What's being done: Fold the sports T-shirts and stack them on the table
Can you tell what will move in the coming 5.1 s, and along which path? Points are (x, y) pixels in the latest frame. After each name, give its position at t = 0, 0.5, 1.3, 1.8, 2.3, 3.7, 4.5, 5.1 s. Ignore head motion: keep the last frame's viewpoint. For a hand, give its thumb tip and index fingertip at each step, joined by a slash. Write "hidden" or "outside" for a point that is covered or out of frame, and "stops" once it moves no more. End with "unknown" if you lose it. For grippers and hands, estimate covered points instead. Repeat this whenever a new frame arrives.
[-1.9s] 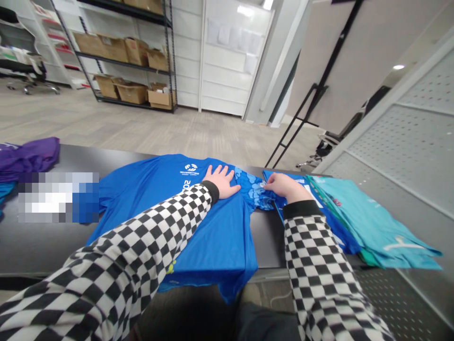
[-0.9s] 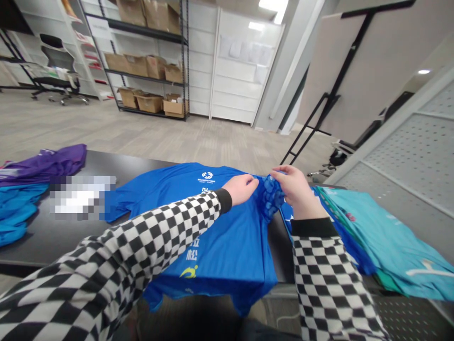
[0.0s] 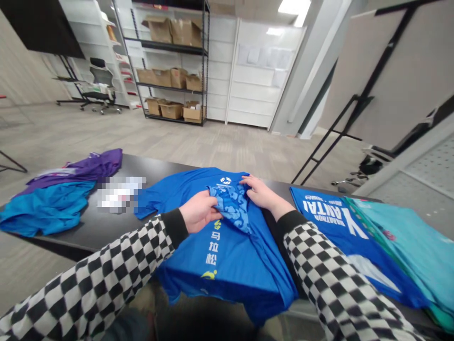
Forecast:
blue T-shirt with patterned sleeve: (220, 230) (204, 233) (195, 233) (196, 228) (189, 231) (201, 237) (201, 238) (202, 233)
left hand: (226, 207)/(229, 197) (201, 211)/(203, 197) (174, 198)/(174, 180) (197, 219)/(197, 200) (231, 298)/(226, 324) outside (253, 335)/(255, 334) (229, 301)/(226, 317)
right hand: (249, 192)/(238, 183) (243, 181)/(241, 180) (233, 181)/(230, 181) (230, 193)/(229, 183) (228, 194)/(229, 183) (231, 194)/(232, 182) (232, 195)/(232, 182) (248, 189)/(243, 178)

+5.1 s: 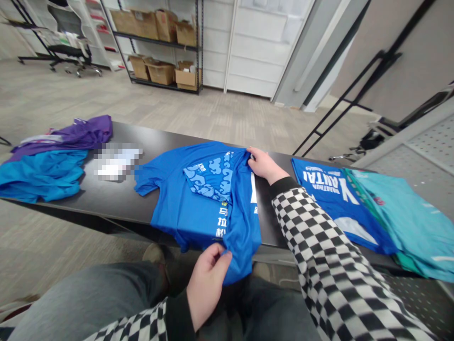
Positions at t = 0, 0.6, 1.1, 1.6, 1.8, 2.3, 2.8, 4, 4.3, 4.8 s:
left hand: (232, 253)/(228, 264) (223, 182)/(222, 179) (199, 177)/(198, 166) (201, 179)/(200, 166) (204, 182)/(203, 166) (208, 182)/(201, 164) (210, 182)/(201, 163) (199, 199)/(199, 201) (203, 196)/(207, 188) (189, 199)/(180, 173)
right hand: (250, 160)/(245, 149) (248, 152)/(252, 161) (257, 149)/(256, 157) (249, 163)/(254, 167) (258, 163)/(259, 167) (241, 161)/(244, 152) (226, 173)/(232, 158) (226, 169)/(232, 155) (227, 169)/(231, 156) (223, 177)/(223, 161)

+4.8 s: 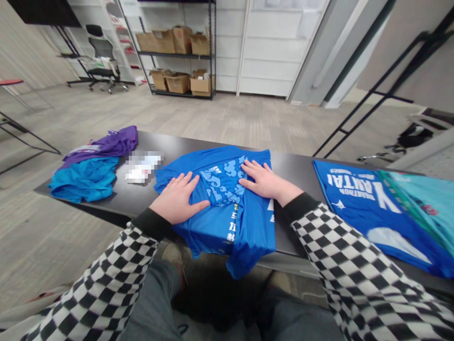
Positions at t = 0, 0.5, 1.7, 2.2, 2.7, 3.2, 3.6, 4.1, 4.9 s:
left hand: (206, 202)/(197, 177) (184, 183)/(179, 174) (170, 209)/(176, 203) (172, 174)/(169, 175) (158, 156)/(158, 144) (182, 174)/(175, 174) (195, 180)/(186, 163) (193, 163)/(191, 155) (199, 165)/(189, 153)

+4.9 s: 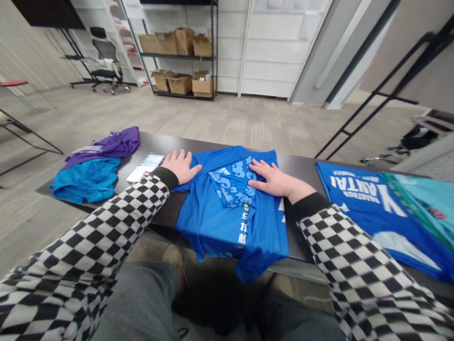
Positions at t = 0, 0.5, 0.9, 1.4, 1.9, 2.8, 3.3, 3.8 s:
left hand: (201, 166)/(191, 154) (205, 163)/(193, 152) (227, 169)/(221, 153) (243, 162)/(238, 149) (247, 158)/(243, 147) (242, 185)/(240, 166) (237, 226)/(237, 234) (246, 206)/(239, 210)
right hand: (248, 183)/(247, 165) (247, 183)/(248, 163) (249, 169)/(249, 156) (244, 176)/(249, 158) (248, 170)/(257, 157) (256, 164)/(260, 155) (269, 160)/(262, 156) unknown

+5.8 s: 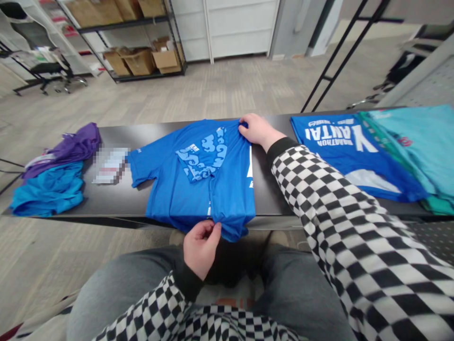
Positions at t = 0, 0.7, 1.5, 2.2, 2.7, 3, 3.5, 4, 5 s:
left hand: (219, 224)/(216, 230) (220, 236)/(220, 226) (227, 239)/(239, 221) (240, 266)/(247, 250) unknown
right hand: (237, 126)/(239, 122) (234, 124)/(238, 123) (235, 125)/(239, 124) (235, 125)/(239, 123) (235, 126)/(238, 123) (234, 125)/(238, 123) (234, 121)/(238, 120) (232, 134)/(232, 128) (231, 135)/(231, 128)

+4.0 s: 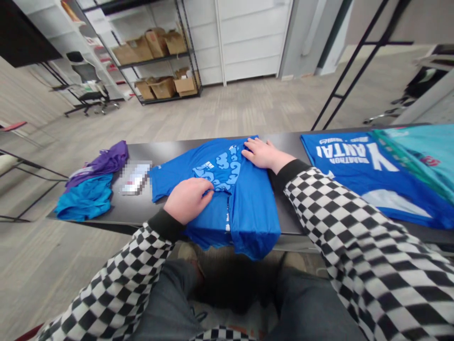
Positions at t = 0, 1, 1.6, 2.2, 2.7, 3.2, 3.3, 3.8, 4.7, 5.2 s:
left hand: (214, 193)/(215, 194) (209, 187)/(216, 188) (211, 190)/(216, 193) (211, 173)/(209, 172) (221, 188)/(218, 171) (217, 188)/(217, 184) (218, 189)/(218, 185) (215, 200)/(216, 195) (208, 192)/(213, 189) (216, 217)/(221, 213)

